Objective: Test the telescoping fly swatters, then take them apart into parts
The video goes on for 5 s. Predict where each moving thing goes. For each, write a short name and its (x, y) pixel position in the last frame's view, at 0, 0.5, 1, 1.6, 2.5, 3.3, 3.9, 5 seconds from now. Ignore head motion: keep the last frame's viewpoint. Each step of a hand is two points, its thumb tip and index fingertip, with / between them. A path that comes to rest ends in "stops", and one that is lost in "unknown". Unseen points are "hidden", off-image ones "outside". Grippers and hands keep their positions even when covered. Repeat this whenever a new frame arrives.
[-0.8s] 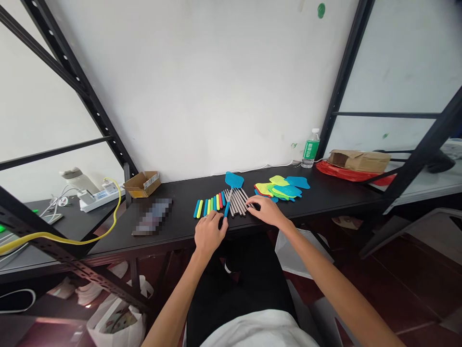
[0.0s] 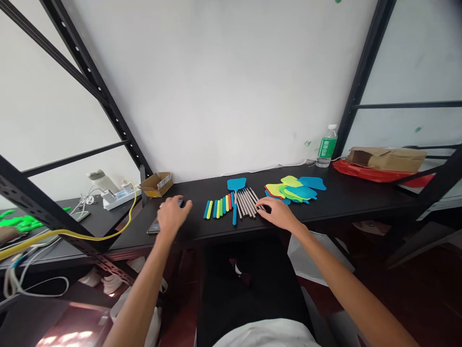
blue telescoping fly swatter: (235, 198) (235, 198) (235, 198) (235, 198) (235, 198) (235, 195) (239, 179) (236, 183)
dark smartphone: (165, 217) (169, 217) (171, 217) (180, 224) (167, 217) stops
left hand: (192, 204)/(184, 202) (182, 207)/(169, 205) (184, 208)/(172, 205) (191, 216)/(178, 204) (183, 215)/(165, 205) (232, 212)/(228, 216) (217, 185)/(216, 185) (221, 215)/(213, 205)

